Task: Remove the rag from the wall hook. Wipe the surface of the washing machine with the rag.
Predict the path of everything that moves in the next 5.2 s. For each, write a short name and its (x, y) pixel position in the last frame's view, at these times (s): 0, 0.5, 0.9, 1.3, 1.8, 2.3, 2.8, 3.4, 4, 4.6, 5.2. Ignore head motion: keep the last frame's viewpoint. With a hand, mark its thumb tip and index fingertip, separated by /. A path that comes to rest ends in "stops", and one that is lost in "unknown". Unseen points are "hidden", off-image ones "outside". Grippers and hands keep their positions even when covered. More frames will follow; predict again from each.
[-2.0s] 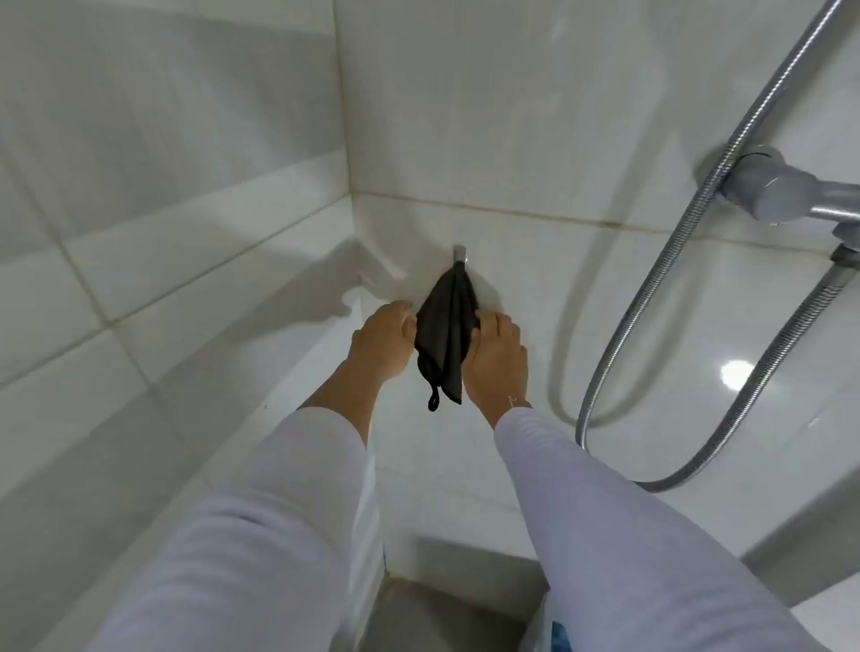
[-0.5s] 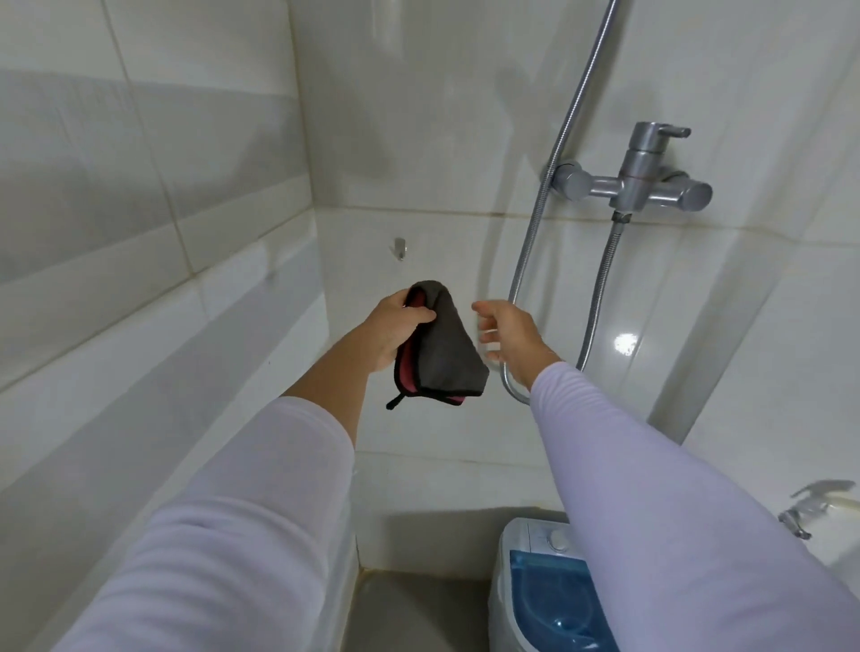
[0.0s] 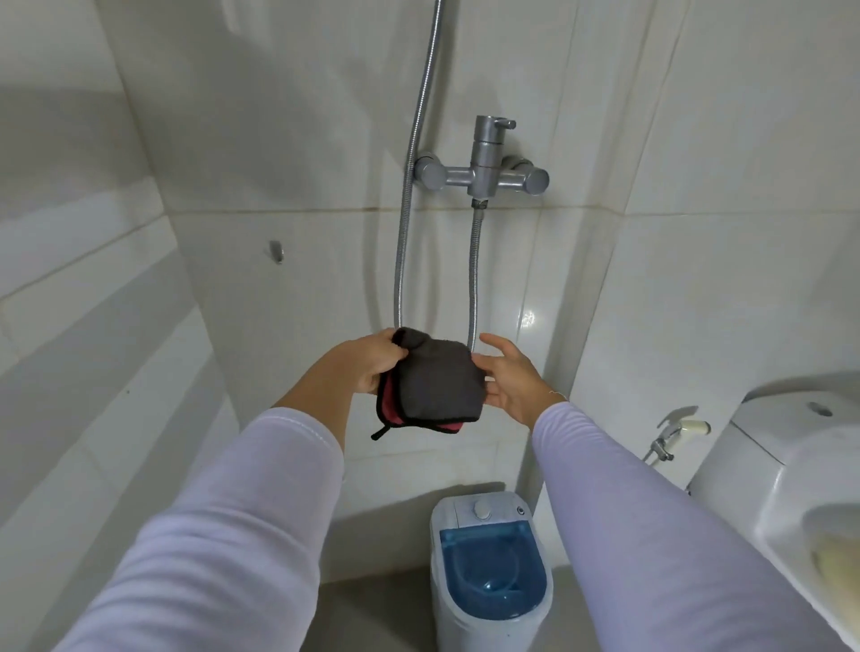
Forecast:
dark gray and red rag: (433, 384) (556, 390) (572, 389) (531, 452) (519, 499) (533, 501) (509, 488) (511, 512) (530, 523) (533, 521) (547, 560)
left hand: (408, 352)/(415, 341) (539, 383)/(535, 373) (557, 378)/(548, 378) (513, 414)/(527, 438) (499, 466)/(523, 487) (496, 538)/(486, 514) (480, 557)/(472, 522) (478, 558)/(469, 527) (477, 559)/(469, 530) (475, 558)/(467, 524) (476, 560)/(470, 531)
right hand: (470, 359)/(473, 340) (577, 392)/(565, 377) (579, 378)/(592, 385) (538, 420)/(529, 440) (515, 489)/(514, 488) (536, 500)/(537, 487) (518, 494)/(509, 480) (518, 511)/(504, 510) (534, 528)/(523, 522) (541, 522)/(526, 519) (544, 568)/(541, 563)

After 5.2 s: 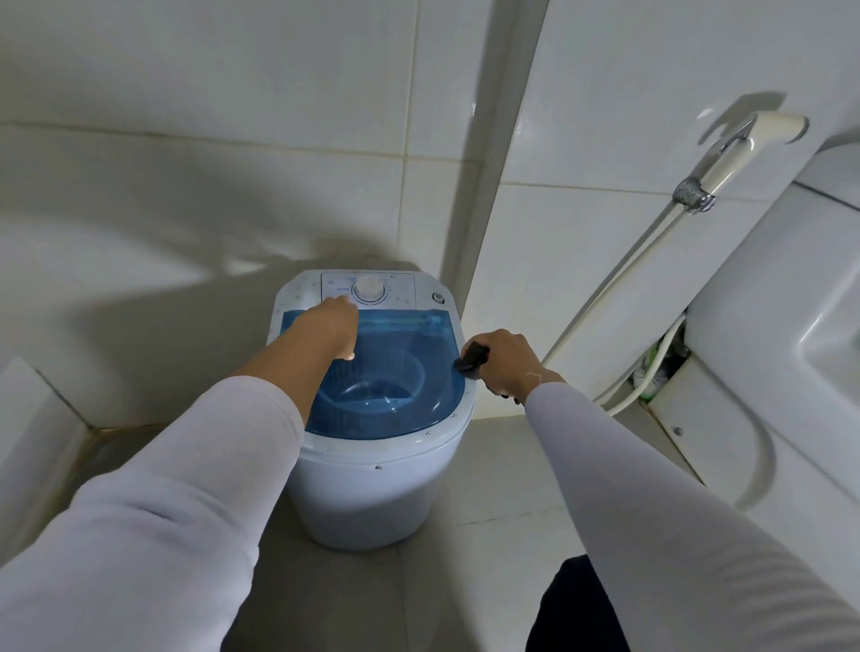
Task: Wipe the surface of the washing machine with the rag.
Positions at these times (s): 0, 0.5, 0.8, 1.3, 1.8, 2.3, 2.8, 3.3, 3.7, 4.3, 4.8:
dark gray and red rag: (472, 359) (479, 356) (474, 374) (460, 411) (418, 436) (352, 444) (367, 426) (361, 406) (338, 438) (329, 434) (277, 400)
left hand: (345, 356)/(344, 317) (344, 387)/(342, 332) (341, 406)/(345, 338) (341, 407)/(339, 342) (340, 404)/(337, 338) (339, 402)/(333, 334) (319, 391)/(276, 335) (330, 464)/(232, 419) (336, 455)/(242, 411) stops
right hand: (465, 370)/(462, 364) (502, 357)/(466, 354) (489, 383)/(464, 368) (483, 420)/(453, 402) (433, 444)/(411, 425) (359, 453)/(357, 441) (389, 420)/(348, 418) (383, 381)/(338, 412) (360, 425)/(324, 452) (355, 420)/(322, 441) (310, 382)/(277, 396)

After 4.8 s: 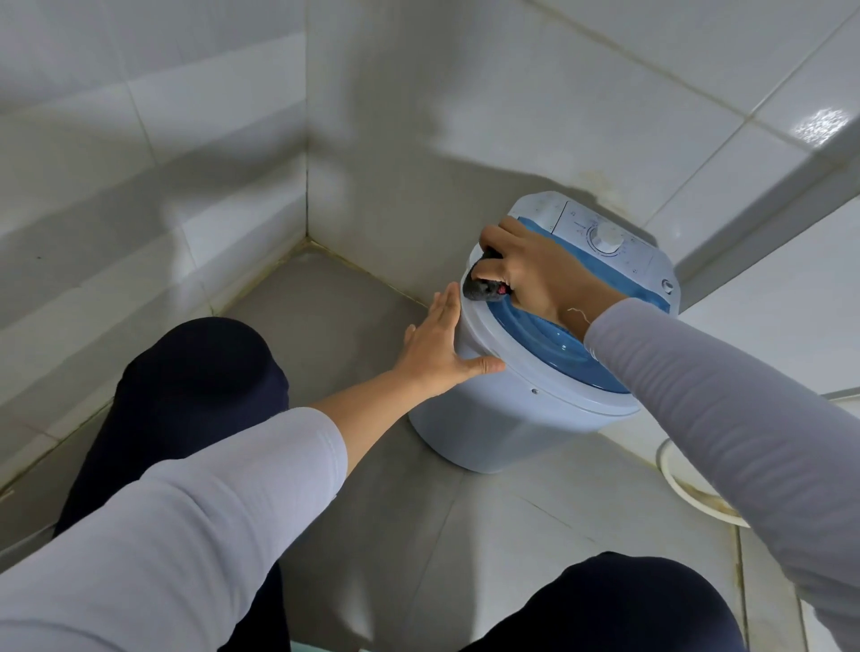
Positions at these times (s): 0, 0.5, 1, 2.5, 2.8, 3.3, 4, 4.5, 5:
dark gray and red rag: (486, 284) (499, 199) (493, 260) (524, 224) (523, 217) (531, 190) (613, 169) (629, 209) (592, 201)
left hand: (502, 360)/(451, 282) (479, 304)/(446, 266) (489, 295)/(470, 257) (502, 258)/(494, 235) (502, 257)/(494, 228) (502, 259)/(494, 227) (502, 257)/(497, 223) (504, 255)/(509, 207) (505, 255)/(512, 208)
right hand: (521, 285)/(490, 280) (521, 206)/(511, 183) (521, 269)/(483, 264) (543, 233)/(512, 217) (538, 224)/(510, 206) (550, 189)/(523, 182) (630, 170)/(610, 159) (651, 204)/(619, 198) (605, 199)/(581, 198)

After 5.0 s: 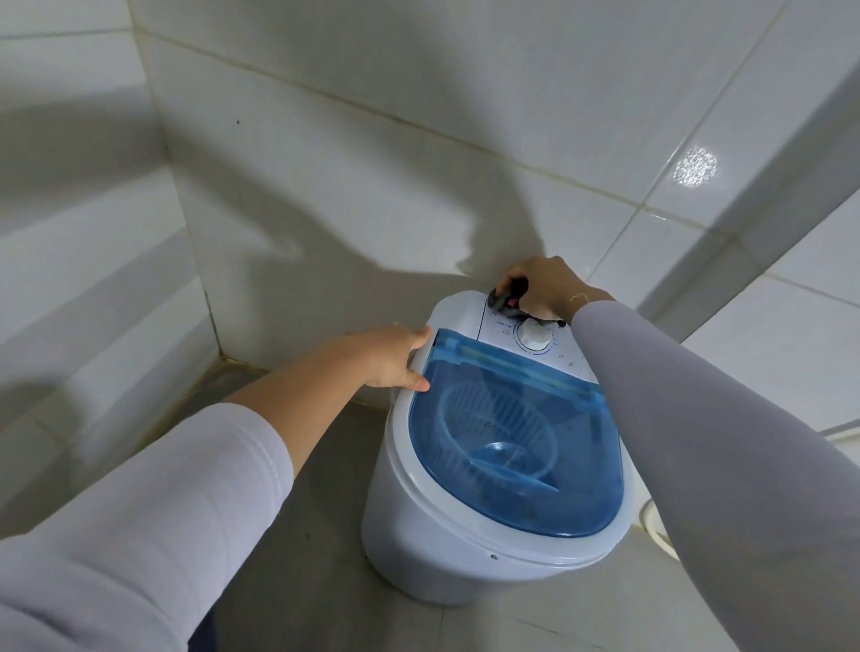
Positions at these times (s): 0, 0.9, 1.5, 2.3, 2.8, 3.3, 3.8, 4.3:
dark gray and red rag: (511, 300) (514, 340) (542, 293) (566, 317) (571, 343) (557, 365) (564, 311) (538, 321)
left hand: (430, 382)/(429, 321) (431, 382)/(429, 326) (445, 359)/(462, 304) (442, 358)/(463, 308) (439, 360)/(459, 308) (436, 360)/(449, 322) (429, 390)/(442, 329) (429, 391)/(440, 330)
right hand: (523, 297)/(499, 297) (537, 318)/(519, 345) (567, 293)/(525, 283) (594, 316)/(547, 311) (584, 349)/(558, 336) (572, 373)/(540, 361) (575, 314)/(552, 299) (556, 326)/(522, 320)

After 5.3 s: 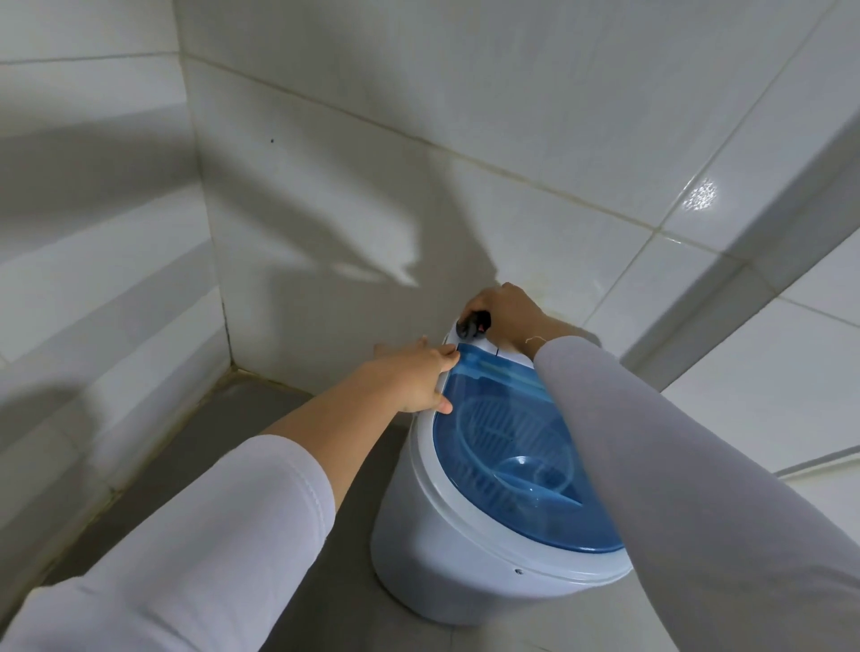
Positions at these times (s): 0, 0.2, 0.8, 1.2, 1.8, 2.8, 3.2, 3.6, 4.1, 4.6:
dark gray and red rag: (473, 324) (495, 338) (455, 330) (446, 347) (464, 361) (589, 406) (630, 420) (498, 342) (434, 369) (479, 380)
left hand: (449, 404)/(457, 347) (449, 400)/(444, 345) (451, 422)/(427, 377) (448, 422)/(430, 385) (449, 423)/(426, 390) (452, 428)/(429, 380) (451, 428)/(428, 381) (449, 425)/(424, 382) (448, 422)/(429, 386) (446, 423)/(421, 384)
right hand: (496, 316)/(464, 321) (516, 335)/(484, 341) (487, 327)/(444, 316) (428, 362)/(439, 359) (467, 368)/(461, 348) (595, 415)/(582, 398) (631, 428)/(625, 410) (497, 353)/(491, 328) (433, 373)/(425, 364) (484, 384)/(472, 377)

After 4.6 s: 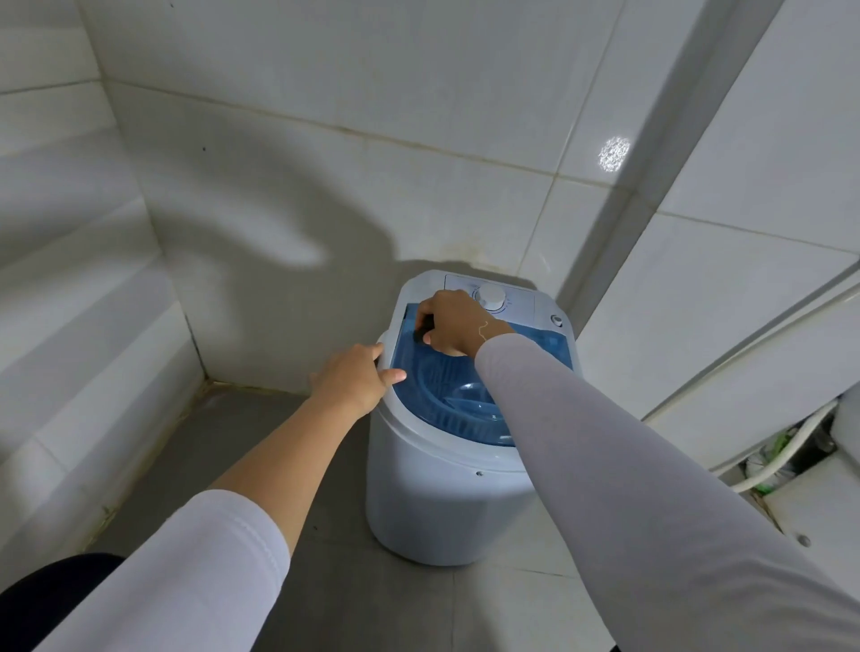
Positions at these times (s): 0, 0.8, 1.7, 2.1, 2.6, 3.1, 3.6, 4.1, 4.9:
dark gray and red rag: (425, 327) (532, 346) (400, 325) (396, 347) (469, 355) (549, 370) (586, 380) (401, 339) (442, 372)
left hand: (401, 368)/(377, 344) (404, 368)/(382, 342) (401, 384)/(377, 369) (401, 384)/(387, 385) (402, 384)/(388, 372) (402, 386)/(385, 371) (399, 383)/(385, 374) (415, 401)/(389, 374) (414, 402)/(392, 372)
right hand: (429, 329)/(418, 327) (537, 353)/(524, 347) (403, 330)/(393, 321) (398, 349)/(389, 343) (473, 358)/(460, 353) (551, 379)/(539, 370) (584, 387)/(573, 381) (404, 348)/(391, 340) (443, 378)/(432, 367)

